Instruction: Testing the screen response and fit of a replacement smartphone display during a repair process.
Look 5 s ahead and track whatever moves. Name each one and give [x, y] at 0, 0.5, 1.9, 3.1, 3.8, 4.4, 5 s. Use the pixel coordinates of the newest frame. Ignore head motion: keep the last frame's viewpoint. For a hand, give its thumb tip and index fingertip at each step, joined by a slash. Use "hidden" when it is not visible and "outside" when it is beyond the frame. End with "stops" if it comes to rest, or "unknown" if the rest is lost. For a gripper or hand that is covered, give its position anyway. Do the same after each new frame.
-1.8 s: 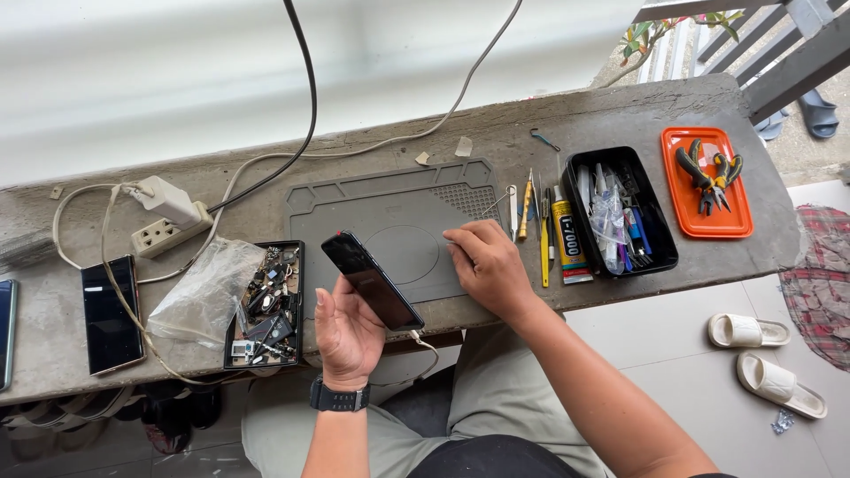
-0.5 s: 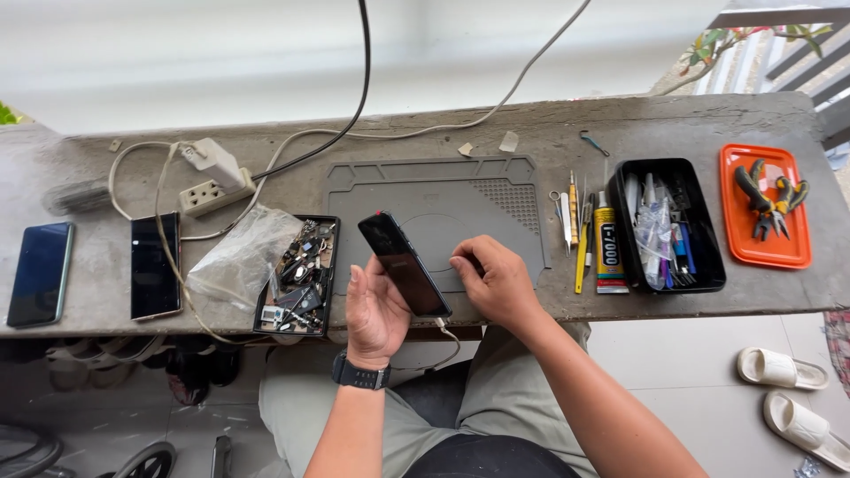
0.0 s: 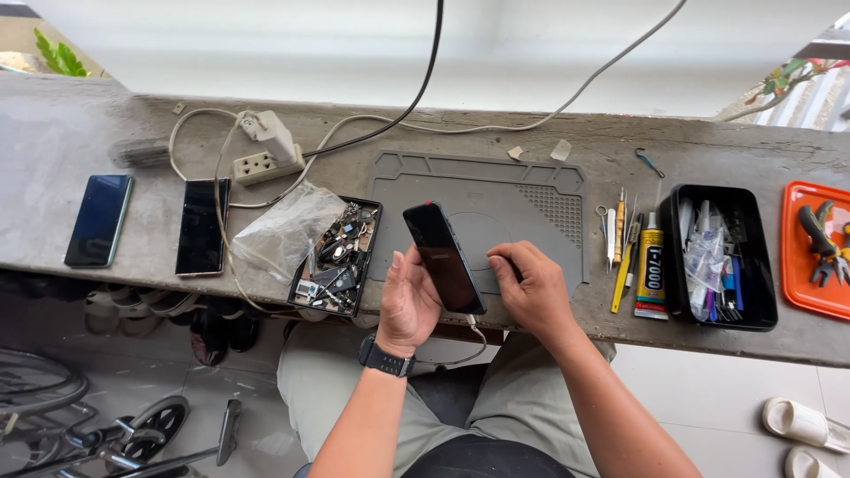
black smartphone with red tab on screen: [444, 258] [447, 259] [495, 243] stops
left hand: [395, 252]/[435, 225] [402, 253]/[438, 225] [446, 266]/[437, 242] [434, 266]/[434, 257] [435, 265]/[435, 256] [435, 264]/[435, 257] [437, 264]/[431, 246]
right hand: [495, 254]/[489, 255] [492, 280]/[472, 270] [528, 256]/[508, 215] [519, 258]/[484, 241] stops

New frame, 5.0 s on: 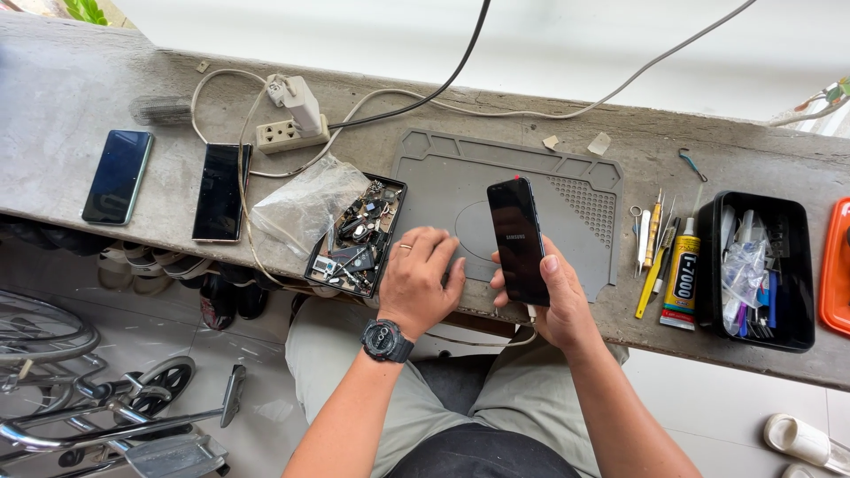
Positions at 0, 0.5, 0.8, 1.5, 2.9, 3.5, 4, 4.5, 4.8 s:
black smartphone with red tab on screen: [518, 242] [517, 244] [516, 244] [517, 245] [518, 243] [519, 242] [527, 243] [531, 268] [535, 274]
left hand: [462, 258]/[457, 239] [485, 264]/[450, 215] [475, 259]/[445, 216] [460, 256]/[460, 245] [461, 248]/[464, 231] [464, 249]/[467, 233] [476, 246]/[473, 223] [526, 308]/[496, 229] [528, 321]/[498, 235]
right hand: [549, 258]/[514, 234] [548, 257]/[510, 238] [548, 257]/[507, 242] [549, 254]/[510, 244] [550, 255]/[512, 236] [552, 255]/[512, 238] [567, 252]/[514, 243] [569, 267]/[524, 246] [579, 255]/[523, 246]

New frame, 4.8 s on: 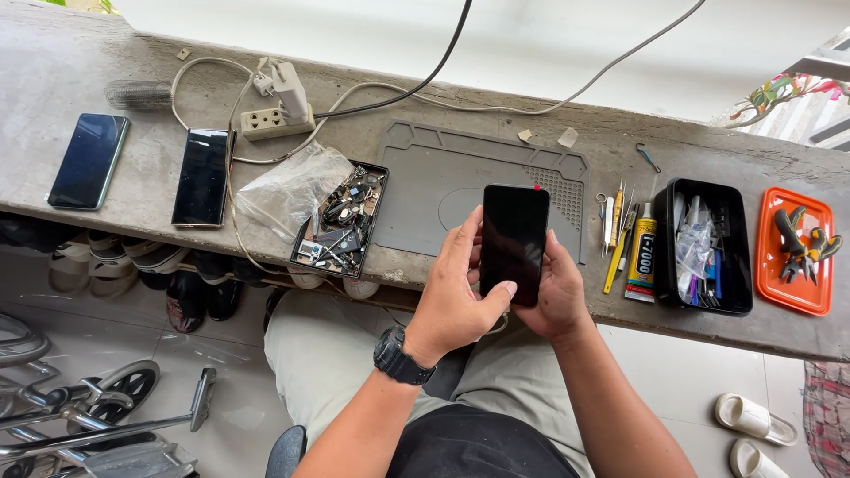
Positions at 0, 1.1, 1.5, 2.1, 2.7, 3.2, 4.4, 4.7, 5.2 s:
black smartphone with red tab on screen: [513, 246] [506, 260] [490, 262] [492, 271] [494, 267] [441, 250] [468, 255] stops
left hand: [508, 288]/[479, 210] [450, 269]/[474, 218] [441, 286]/[459, 215] [437, 297]/[456, 219] [441, 242]/[481, 234] [384, 230]/[425, 224] [408, 245]/[446, 237] stops
right hand: [552, 228]/[501, 221] [548, 256]/[490, 249] [534, 275]/[475, 241] [540, 271]/[478, 275] [519, 255]/[476, 274] [499, 269]/[469, 252] [505, 265]/[513, 252] stops

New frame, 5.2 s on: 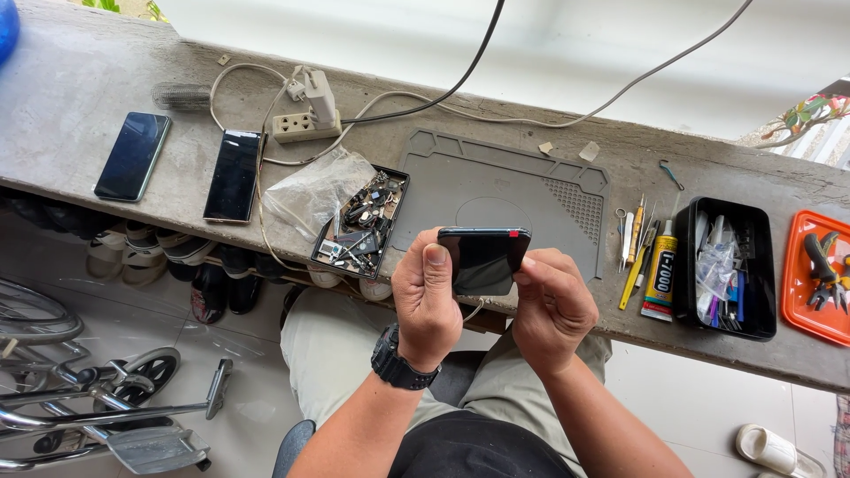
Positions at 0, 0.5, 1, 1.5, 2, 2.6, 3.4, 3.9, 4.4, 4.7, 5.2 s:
black smartphone with red tab on screen: [483, 260] [487, 256] [485, 249] [475, 253] [456, 258] [456, 259] [465, 262] stops
left hand: [425, 249]/[462, 242] [432, 244]/[468, 240] [434, 228]/[468, 226] [429, 221]/[472, 218] [414, 202]/[449, 216] [414, 199]/[445, 214] [428, 203]/[454, 214] stops
right hand: [521, 269]/[523, 264] [523, 265]/[527, 254] [519, 259]/[524, 248] [512, 259]/[516, 253] [492, 263]/[491, 253] [489, 258]/[487, 251] [499, 252]/[496, 242] [503, 251]/[500, 243] [504, 252]/[500, 244] [505, 250]/[504, 238] [506, 248]/[504, 235]

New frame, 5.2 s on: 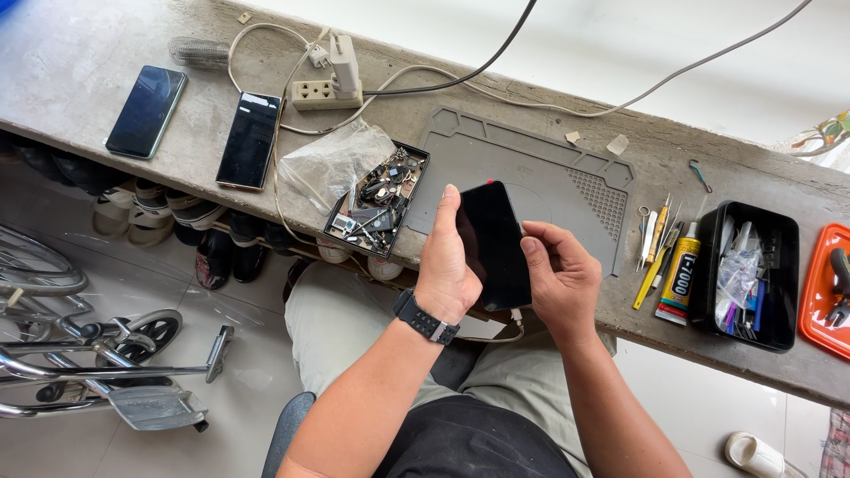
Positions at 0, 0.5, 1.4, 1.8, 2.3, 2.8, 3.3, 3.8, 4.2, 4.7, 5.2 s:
black smartphone with red tab on screen: [493, 247] [502, 248] [503, 249] [495, 246] [493, 245] [490, 243] [487, 244] [494, 243] [517, 253] [523, 259] [529, 250]
left hand: [457, 189]/[480, 194] [456, 201]/[483, 207] [458, 206]/[511, 216] [448, 201]/[496, 219] [443, 208]/[483, 205] [448, 204]/[491, 202] [448, 209]/[485, 208] [453, 207]/[485, 205] [481, 204]/[517, 210] [493, 203]/[498, 248] [495, 198]/[499, 244]
right hand: [530, 237]/[529, 224] [534, 235]/[513, 236] [547, 241]/[526, 245] [540, 241]/[541, 230] [534, 246]/[539, 245] [529, 239]/[533, 237] [521, 227]/[523, 222] [529, 221]/[512, 223] [550, 234]/[513, 221] [560, 247]/[511, 242] [560, 231]/[522, 237]

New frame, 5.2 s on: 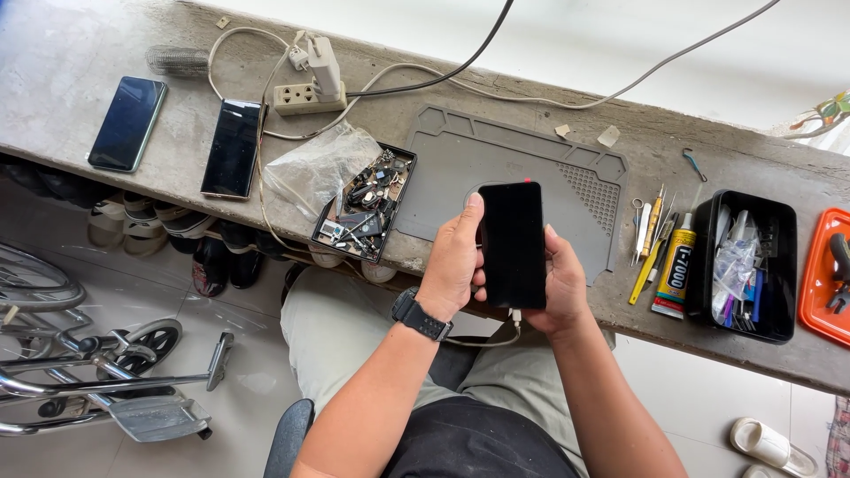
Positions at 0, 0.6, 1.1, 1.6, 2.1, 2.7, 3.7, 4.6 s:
black smartphone with red tab on screen: [513, 246] [488, 241] [467, 251] [481, 259] [495, 262] [501, 262] [500, 231] [487, 235]
left hand: [477, 193]/[482, 241] [493, 215]/[489, 204] [439, 252]/[473, 194] [493, 211]/[481, 207] [493, 203]/[489, 216] [483, 204]/[496, 217] [463, 191]/[485, 189] [452, 181]/[472, 216]
right hand: [543, 225]/[504, 233] [515, 248]/[490, 221] [474, 292]/[484, 248] [504, 268]/[481, 246] [531, 246]/[495, 237] [532, 237]/[494, 240] [527, 208]/[490, 215] [513, 210]/[488, 227]

